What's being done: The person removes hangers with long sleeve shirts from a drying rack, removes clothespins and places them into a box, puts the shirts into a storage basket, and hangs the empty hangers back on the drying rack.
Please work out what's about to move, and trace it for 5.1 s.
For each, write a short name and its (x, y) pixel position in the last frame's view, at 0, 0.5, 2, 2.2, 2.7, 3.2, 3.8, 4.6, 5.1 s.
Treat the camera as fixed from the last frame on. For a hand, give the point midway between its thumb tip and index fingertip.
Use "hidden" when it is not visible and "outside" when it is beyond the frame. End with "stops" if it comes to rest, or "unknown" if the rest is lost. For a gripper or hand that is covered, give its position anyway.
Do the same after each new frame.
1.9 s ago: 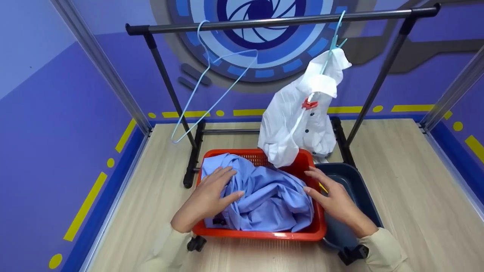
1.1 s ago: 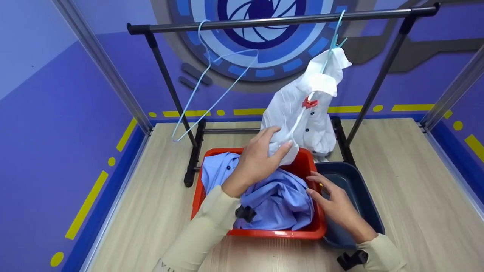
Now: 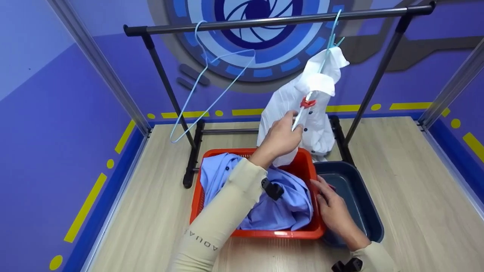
pale teal wire hanger: (326, 58) (326, 59) (315, 49) (314, 50) (309, 52) (304, 59) (297, 61) (287, 67) (283, 75)
red clothespin: (308, 103) (312, 104) (296, 100) (294, 103) (286, 111) (280, 118) (272, 122) (260, 129) (257, 137)
blue clothespin: (337, 43) (337, 43) (327, 28) (326, 27) (323, 29) (319, 31) (313, 30) (303, 31) (301, 35)
left hand: (303, 123) (310, 121) (299, 113) (296, 113) (288, 117) (281, 122) (276, 124) (264, 128) (262, 134)

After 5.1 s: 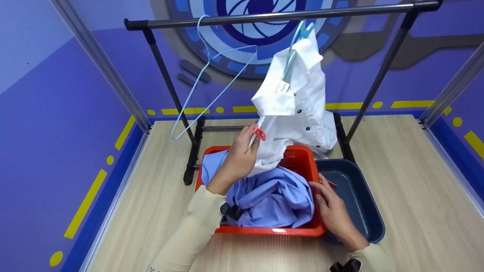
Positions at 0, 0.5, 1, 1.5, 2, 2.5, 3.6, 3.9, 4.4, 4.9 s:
white shirt: (295, 112) (293, 114) (291, 118) (290, 121) (288, 123) (288, 126) (286, 136) (285, 139) (284, 143) (285, 146)
pale teal wire hanger: (287, 71) (284, 77) (279, 84) (278, 92) (277, 102) (281, 113) (286, 145) (293, 154) (293, 169) (300, 178)
red clothespin: (259, 134) (255, 143) (250, 149) (248, 157) (246, 163) (246, 171) (242, 190) (244, 196) (245, 202) (247, 206)
blue clothespin: (306, 31) (302, 37) (298, 44) (298, 51) (300, 58) (305, 71) (314, 101) (321, 113) (326, 126) (328, 139)
left hand: (265, 132) (261, 139) (258, 148) (254, 151) (252, 156) (251, 162) (244, 180) (248, 183) (247, 187) (246, 190)
right hand: (315, 192) (315, 193) (315, 192) (315, 193) (315, 192) (317, 192) (316, 193) (317, 192) (325, 187) (342, 171)

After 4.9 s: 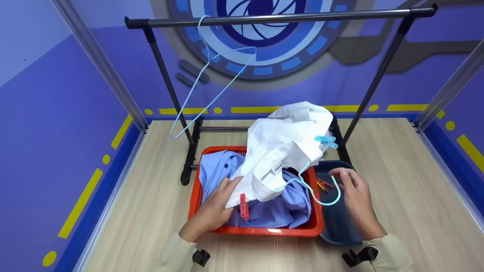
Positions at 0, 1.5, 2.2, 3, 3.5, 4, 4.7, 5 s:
white shirt: (284, 147) (282, 150) (281, 150) (280, 146) (279, 143) (277, 140) stops
pale teal wire hanger: (297, 179) (300, 192) (298, 186) (294, 165) (294, 154) (292, 142) (287, 127) (287, 124)
red clothespin: (244, 206) (244, 211) (245, 209) (247, 202) (252, 197) (255, 192) (258, 185) (262, 183)
blue clothespin: (326, 141) (328, 158) (333, 156) (335, 161) (328, 176) (327, 188) (326, 205) (326, 208)
left hand: (244, 191) (243, 195) (244, 193) (240, 195) (248, 194) (252, 190) (257, 186) (261, 187)
right hand: (339, 172) (340, 167) (344, 165) (343, 170) (335, 181) (331, 194) (331, 208) (331, 209)

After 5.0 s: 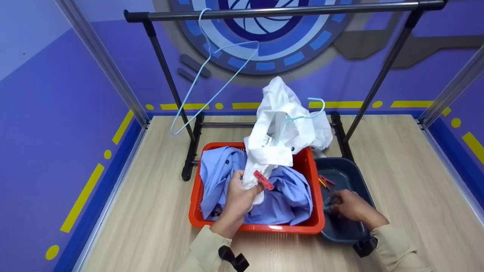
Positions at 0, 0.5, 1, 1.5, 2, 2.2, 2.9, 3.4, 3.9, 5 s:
red clothespin: (263, 180) (268, 179) (270, 178) (272, 177) (273, 177) (273, 178) (272, 177) (271, 177) (273, 178) (288, 178)
right hand: (332, 206) (333, 202) (334, 182) (327, 180) (307, 187) (301, 189) (284, 191) (282, 191) (286, 192) (300, 191)

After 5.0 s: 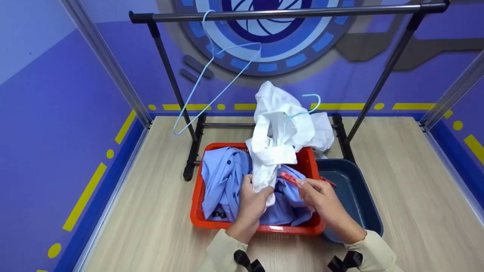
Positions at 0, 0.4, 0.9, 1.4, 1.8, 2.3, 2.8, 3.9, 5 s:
pale teal wire hanger: (290, 118) (290, 117) (288, 118) (287, 118) (287, 118) (287, 117) (288, 117) (292, 120) (302, 128)
red clothespin: (290, 178) (304, 172) (322, 167) (328, 167) (328, 173) (331, 185) (335, 196) stops
right hand: (301, 192) (313, 187) (328, 180) (333, 180) (333, 185) (337, 196) (343, 204) (340, 172) (336, 141)

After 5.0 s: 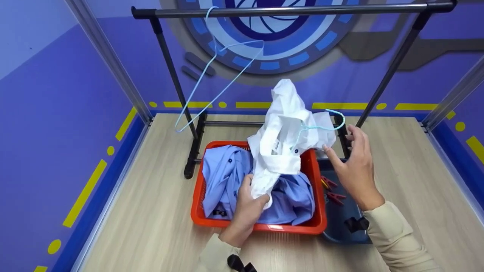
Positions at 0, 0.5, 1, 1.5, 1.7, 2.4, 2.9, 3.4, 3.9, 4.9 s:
pale teal wire hanger: (304, 128) (311, 135) (313, 136) (318, 137) (320, 136) (315, 137) (311, 138) (307, 139) (308, 138) (306, 143)
left hand: (268, 191) (268, 192) (266, 192) (258, 196) (255, 196) (257, 182) (266, 164) (269, 160) (263, 161) (257, 165)
right hand: (338, 141) (339, 133) (340, 133) (347, 132) (350, 131) (345, 134) (340, 145) (339, 149) (340, 147) (352, 143)

